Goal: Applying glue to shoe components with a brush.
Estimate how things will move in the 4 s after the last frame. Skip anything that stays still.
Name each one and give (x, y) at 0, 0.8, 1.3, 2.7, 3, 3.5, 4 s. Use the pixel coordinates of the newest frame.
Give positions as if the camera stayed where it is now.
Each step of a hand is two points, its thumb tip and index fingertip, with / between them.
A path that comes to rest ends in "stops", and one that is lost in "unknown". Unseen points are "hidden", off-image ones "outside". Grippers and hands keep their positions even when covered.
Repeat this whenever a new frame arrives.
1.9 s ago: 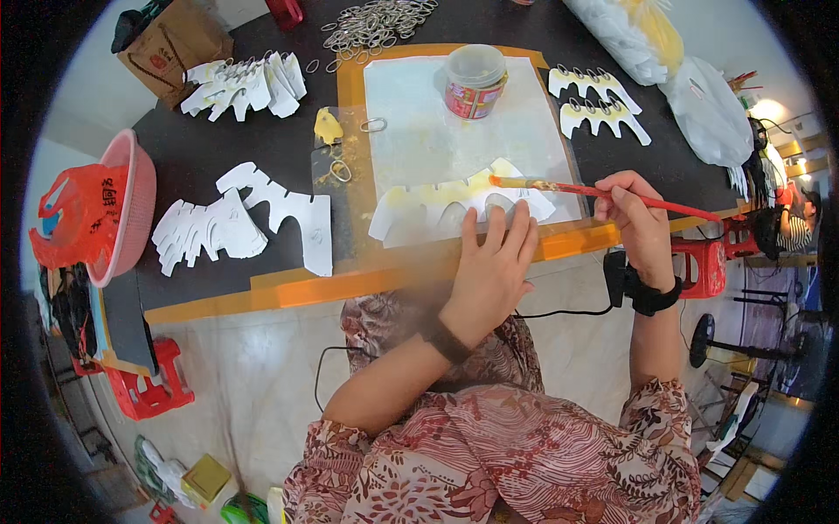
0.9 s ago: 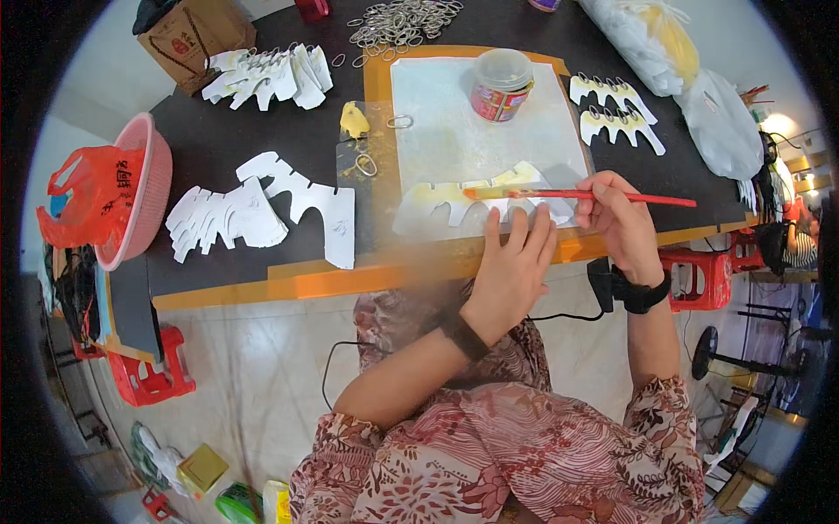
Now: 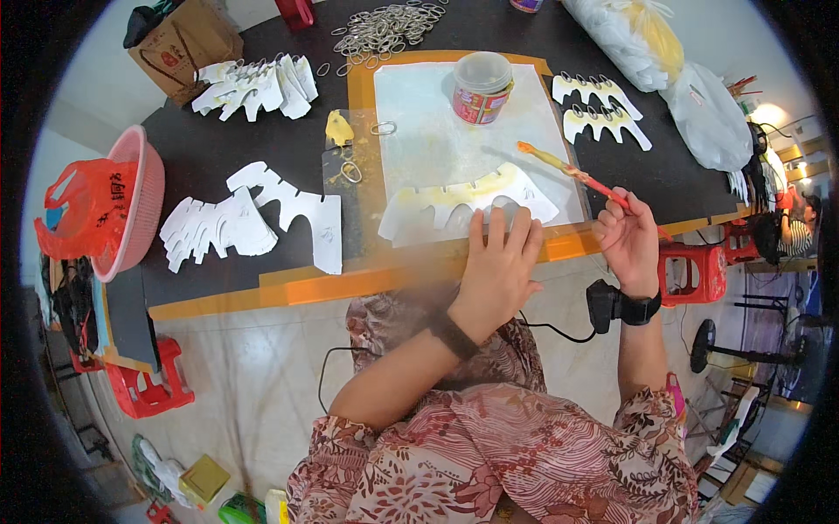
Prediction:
red-handled glue brush: (587, 179) (615, 209) (578, 187) (618, 190) (628, 208) (637, 225) (594, 211)
white scalloped shoe piece: (467, 194) (467, 194) (469, 193) (475, 169) stops
white scalloped shoe piece: (294, 200) (294, 200) (294, 200) (302, 198) (322, 185) (433, 230) (452, 224)
left hand: (535, 286)/(537, 224) (469, 264)/(457, 230) (400, 237)/(390, 205) (352, 243)/(338, 217) (346, 227)/(352, 204) (512, 243)/(519, 223) (452, 286)/(425, 239)
right hand: (632, 194)/(616, 192) (591, 240)/(591, 228) (545, 213)/(555, 198) (582, 202)/(593, 195) (590, 220)/(599, 218) (603, 231)/(612, 226) (668, 247)/(612, 210)

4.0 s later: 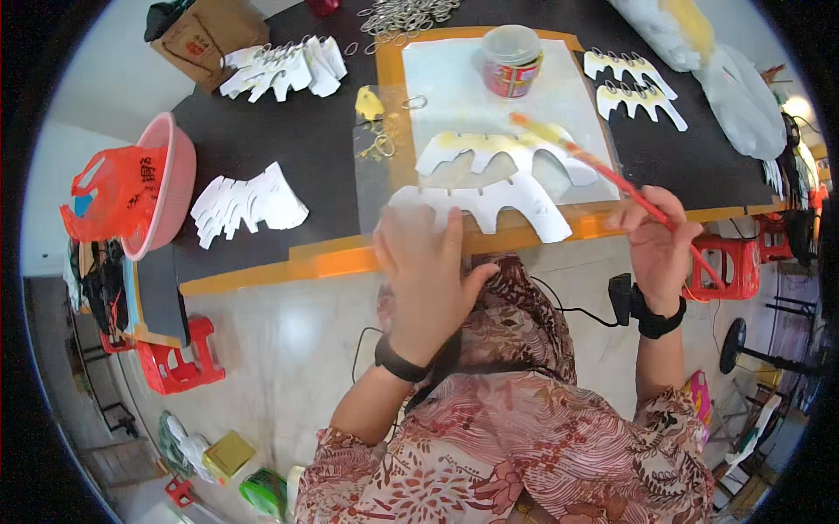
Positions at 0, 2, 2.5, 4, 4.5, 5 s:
red-handled glue brush: (627, 187) (582, 211) (579, 217) (623, 206) (656, 201) (655, 166)
left hand: (482, 263)/(455, 214) (502, 281)/(467, 224) (503, 280)/(468, 223) (547, 289)/(545, 226) (554, 291)/(548, 231) (584, 280)/(571, 215)
right hand: (701, 229)/(645, 187) (604, 230)/(589, 227) (596, 221)/(581, 225) (643, 205)/(629, 202) (675, 211)/(674, 202) (680, 182)/(672, 175)

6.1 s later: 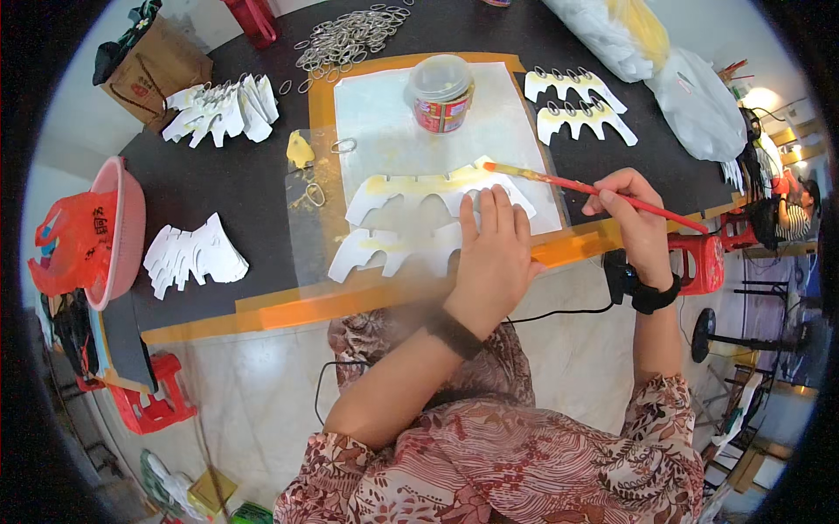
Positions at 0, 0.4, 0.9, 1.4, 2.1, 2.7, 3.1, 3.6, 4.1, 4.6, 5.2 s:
red-handled glue brush: (596, 191) (584, 185) (609, 190) (589, 188) (586, 186) (598, 185) (579, 190) (564, 185) (550, 188) (531, 176) (492, 181)
right hand: (601, 192)/(598, 189) (589, 185)/(583, 183) (608, 189)/(605, 188) (588, 187)/(583, 187) (585, 188)/(580, 183) (595, 191)/(592, 186) (579, 193)/(574, 187) (562, 184)/(555, 183) (550, 188)/(542, 186) (534, 173)/(525, 171) (481, 184)/(475, 181)

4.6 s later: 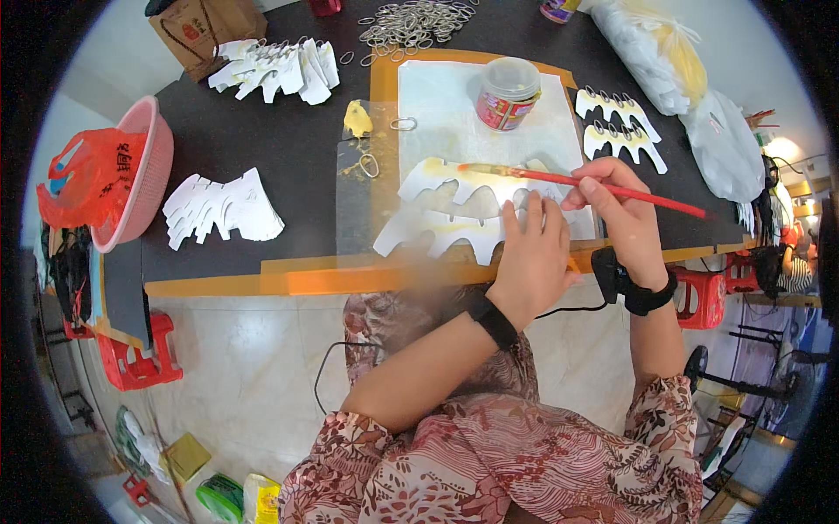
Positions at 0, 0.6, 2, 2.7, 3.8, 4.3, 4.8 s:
red-handled glue brush: (583, 183) (554, 180) (650, 196) (579, 185) (608, 166) (681, 207) (589, 235)
white scalloped shoe piece: (488, 177) (488, 177) (488, 177) (490, 176) (516, 164) (613, 187) (628, 186)
left hand: (571, 276)/(556, 216) (573, 273)/(562, 210) (537, 260)/(529, 208) (405, 186)/(395, 172) (427, 161)/(417, 151) (540, 213)/(550, 194) (383, 260)/(375, 237)
right hand: (588, 181)/(578, 178) (545, 181)/(538, 177) (619, 217)/(618, 202) (553, 206)/(566, 192) (581, 184)/(596, 173) (663, 213)/(672, 209) (547, 264)/(567, 262)

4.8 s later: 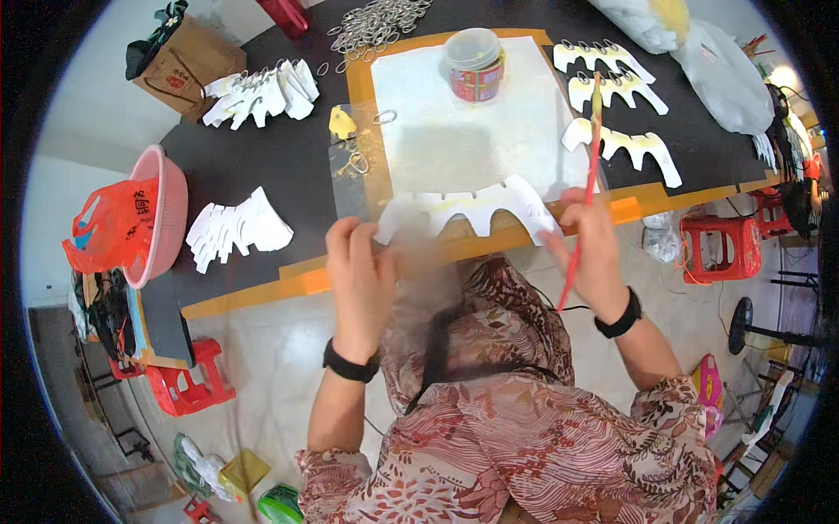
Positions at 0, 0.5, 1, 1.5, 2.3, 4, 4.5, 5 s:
red-handled glue brush: (589, 191) (601, 161) (626, 136) (628, 74) (609, 31) (628, 99) (600, 62) (547, 175)
white scalloped shoe piece: (467, 206) (487, 183) (503, 167) stops
left hand: (387, 252)/(374, 231) (402, 223)/(399, 212) (398, 175)/(396, 108) (464, 93)/(481, 35) (463, 85)/(481, 37) (463, 269)/(452, 230) (473, 259)/(457, 221) (497, 268)/(475, 213)
right hand: (551, 229)/(570, 223) (560, 197)/(571, 184) (654, 180)/(622, 150) (631, 60)/(605, 67) (577, 15)/(569, 41) (649, 102)/(631, 94) (655, 91)/(629, 75) (562, 171)/(549, 173)

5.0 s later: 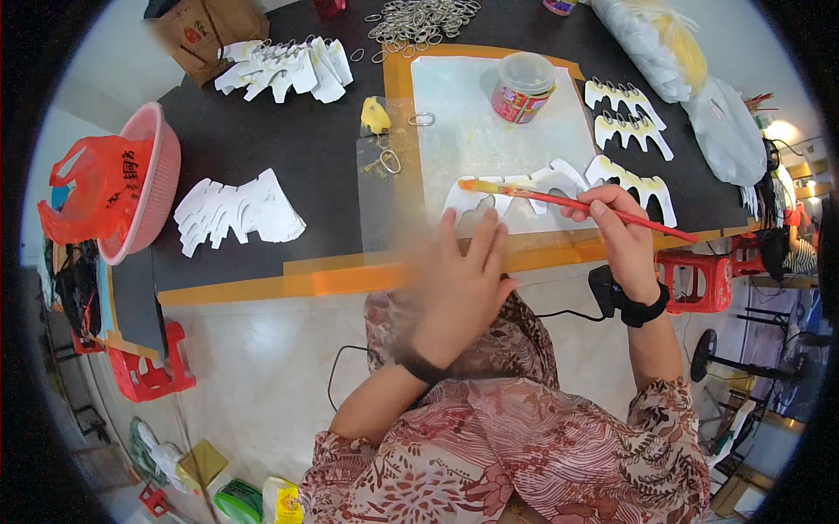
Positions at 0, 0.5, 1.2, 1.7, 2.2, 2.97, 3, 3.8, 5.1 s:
red-handled glue brush: (577, 204) (582, 203) (603, 194) (604, 214) (608, 209) (610, 211) (606, 211) (619, 226) (631, 225)
left hand: (511, 284)/(500, 229) (521, 291)/(511, 231) (518, 291)/(510, 234) (518, 290)/(509, 233) (518, 290)/(509, 233) (518, 289)/(506, 233) (518, 289)/(506, 233) (516, 289)/(507, 233) (542, 279)/(542, 224)
right hand: (592, 203)/(578, 202) (592, 198)/(579, 197) (601, 187)/(588, 189) (594, 207)/(588, 209) (587, 200)/(583, 199) (583, 205)/(581, 199) (579, 207)/(576, 201) (601, 223)/(598, 218) (629, 237)/(622, 227)

